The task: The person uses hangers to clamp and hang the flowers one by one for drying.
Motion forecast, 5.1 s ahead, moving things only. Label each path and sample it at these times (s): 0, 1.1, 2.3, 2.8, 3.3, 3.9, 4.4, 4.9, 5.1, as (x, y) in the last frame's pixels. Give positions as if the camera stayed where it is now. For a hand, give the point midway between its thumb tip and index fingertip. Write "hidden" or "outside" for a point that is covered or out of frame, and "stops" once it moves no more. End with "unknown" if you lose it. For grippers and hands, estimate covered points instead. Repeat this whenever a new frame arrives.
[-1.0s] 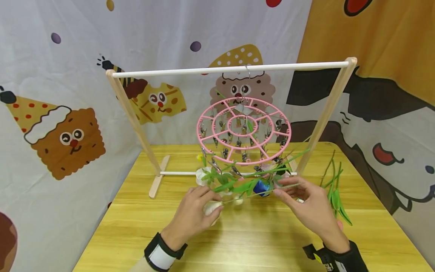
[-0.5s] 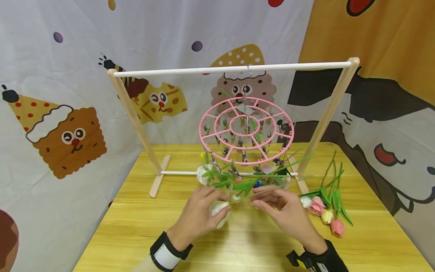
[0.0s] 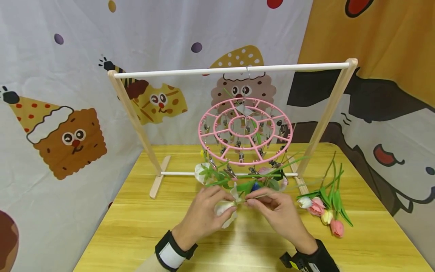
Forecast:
large white ruffled flower: (233, 206) (240, 207) (253, 209) (257, 205) (258, 205) (261, 208) (255, 202) stops
left hand: (238, 208) (246, 185) (244, 171) (231, 166) (222, 161) (210, 155) (209, 168) (252, 183) (256, 182)
right hand: (252, 202) (264, 198) (281, 195) (289, 191) (288, 191) (288, 192) (278, 191) (266, 192) (267, 189)

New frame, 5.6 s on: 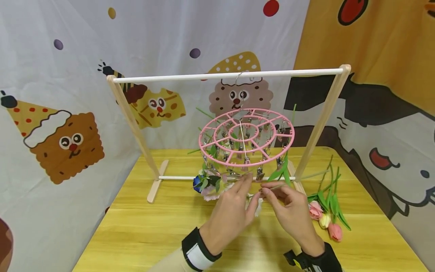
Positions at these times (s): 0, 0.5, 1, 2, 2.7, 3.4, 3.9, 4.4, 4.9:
large white ruffled flower: (258, 203) (249, 213) (243, 210) (232, 203) (228, 202) (228, 200) (231, 199) (221, 198) (221, 198)
left hand: (259, 185) (249, 177) (248, 177) (240, 178) (237, 179) (242, 178) (239, 176) (234, 175) (226, 181)
right hand: (267, 192) (263, 194) (261, 192) (259, 187) (255, 187) (255, 187) (258, 188) (268, 193) (296, 187)

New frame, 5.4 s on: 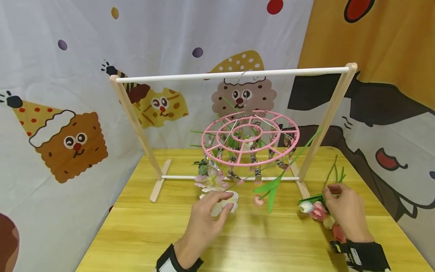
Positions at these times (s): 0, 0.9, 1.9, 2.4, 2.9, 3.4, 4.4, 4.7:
pink long-stemmed rose: (319, 210) (319, 210) (319, 210) (317, 210) (313, 206) (308, 197) (289, 194) (281, 200)
left hand: (235, 201) (259, 216) (262, 219) (265, 221) (272, 224) (278, 220) (264, 196) (265, 186)
right hand: (331, 190) (326, 200) (327, 196) (323, 195) (325, 187) (323, 175) (313, 175) (308, 178)

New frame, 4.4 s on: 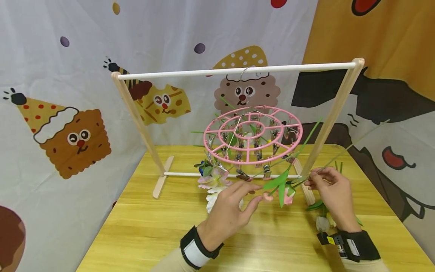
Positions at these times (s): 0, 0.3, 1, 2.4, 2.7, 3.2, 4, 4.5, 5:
pink long-stemmed rose: (290, 193) (282, 199) (278, 214) (239, 218) (235, 218) (231, 217) (227, 215) (231, 202) (226, 201)
left hand: (265, 194) (266, 185) (255, 169) (225, 158) (223, 160) (224, 176) (239, 173) (240, 168) (241, 169)
right hand: (316, 173) (310, 177) (305, 187) (277, 200) (274, 200) (274, 197) (262, 195) (257, 188) (261, 185)

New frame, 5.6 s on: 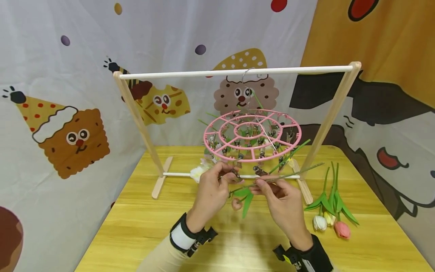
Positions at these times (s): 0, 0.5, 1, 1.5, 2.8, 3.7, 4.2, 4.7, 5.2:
pink long-stemmed rose: (232, 192) (234, 191) (235, 189) (231, 188) hidden (197, 184) stops
left hand: (237, 174) (237, 173) (237, 174) (237, 174) (228, 172) (222, 187) (236, 199) (246, 207) (258, 213)
right hand: (260, 183) (260, 182) (258, 182) (257, 181) (266, 187) (295, 188) (315, 186) (327, 187) (326, 190)

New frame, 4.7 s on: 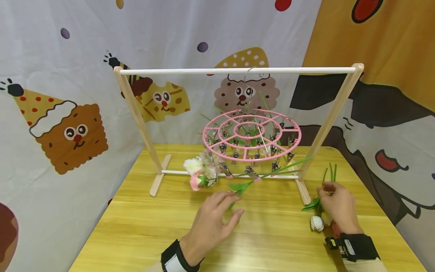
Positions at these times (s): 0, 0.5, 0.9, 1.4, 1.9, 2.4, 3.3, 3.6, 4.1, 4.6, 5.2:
white tulip: (317, 223) (317, 223) (316, 225) (314, 224) (300, 220) (274, 218) (257, 205) (250, 205) (243, 206) (224, 215) (231, 215)
left hand: (245, 207) (257, 212) (267, 216) (272, 215) (273, 208) (271, 202) (265, 202) (259, 204) (251, 204) (231, 175) (233, 163)
right hand: (325, 188) (324, 191) (324, 190) (327, 185) (320, 181) (302, 182) (274, 195) (268, 198) (264, 200) (265, 201) (271, 201)

